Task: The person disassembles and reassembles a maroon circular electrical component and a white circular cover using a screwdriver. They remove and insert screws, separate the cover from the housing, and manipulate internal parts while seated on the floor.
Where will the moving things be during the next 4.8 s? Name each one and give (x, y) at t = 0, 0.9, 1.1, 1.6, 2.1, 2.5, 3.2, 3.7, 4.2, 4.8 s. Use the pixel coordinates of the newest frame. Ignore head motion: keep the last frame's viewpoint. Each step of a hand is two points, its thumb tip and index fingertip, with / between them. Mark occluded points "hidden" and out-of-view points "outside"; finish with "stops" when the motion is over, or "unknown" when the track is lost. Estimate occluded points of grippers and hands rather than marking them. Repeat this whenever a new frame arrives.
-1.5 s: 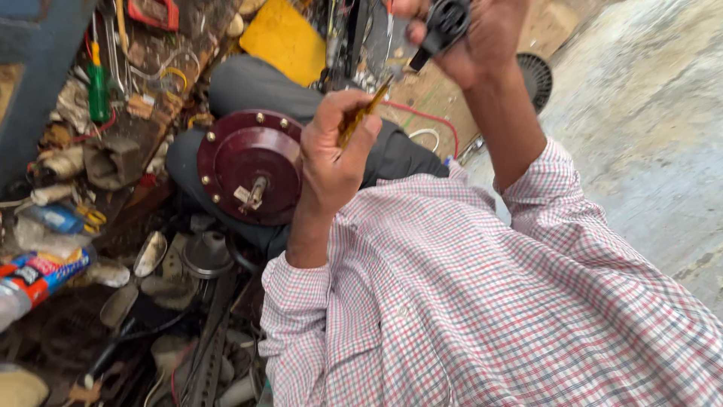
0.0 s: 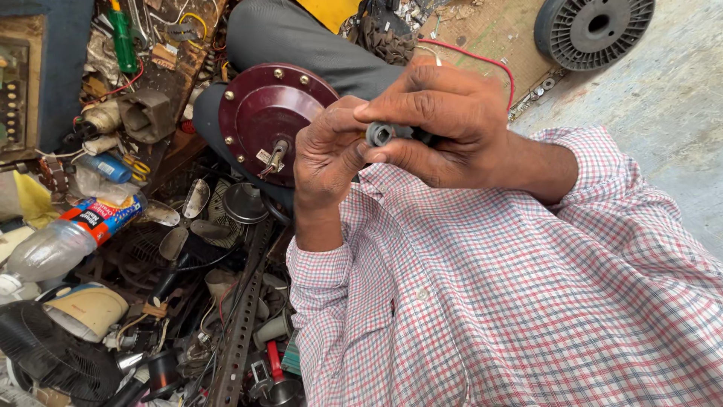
yellow tester screwdriver: hidden (358, 148) (345, 125) (336, 145) (336, 144) (333, 138) (369, 168) (378, 156) (364, 135) (377, 80)
black round plastic part: (420, 135) (420, 143) (423, 134) (405, 144) (423, 114) (425, 111) (427, 108) (425, 105) (423, 88) (440, 54)
small grey plastic bushing: (381, 135) (382, 150) (386, 139) (372, 150) (363, 147) (355, 140) (407, 140) (407, 126) (401, 100) (419, 54)
left hand: (373, 150)/(376, 125) (371, 153)/(369, 131) (352, 135)/(355, 121) (355, 159)/(368, 134) (347, 161)/(370, 135) (335, 150)/(368, 136) (418, 157)/(395, 131) (422, 145)/(393, 116) (410, 118)/(385, 93) (429, 70)/(414, 49)
right hand: (375, 165)/(368, 109) (377, 182)/(368, 123) (384, 176)/(375, 114) (377, 178)/(360, 125) (452, 83)/(373, 78) (394, 145)/(390, 125) (492, 29)/(398, 56) (526, 75)/(393, 48) (503, 63)/(389, 25) (513, 5)/outside

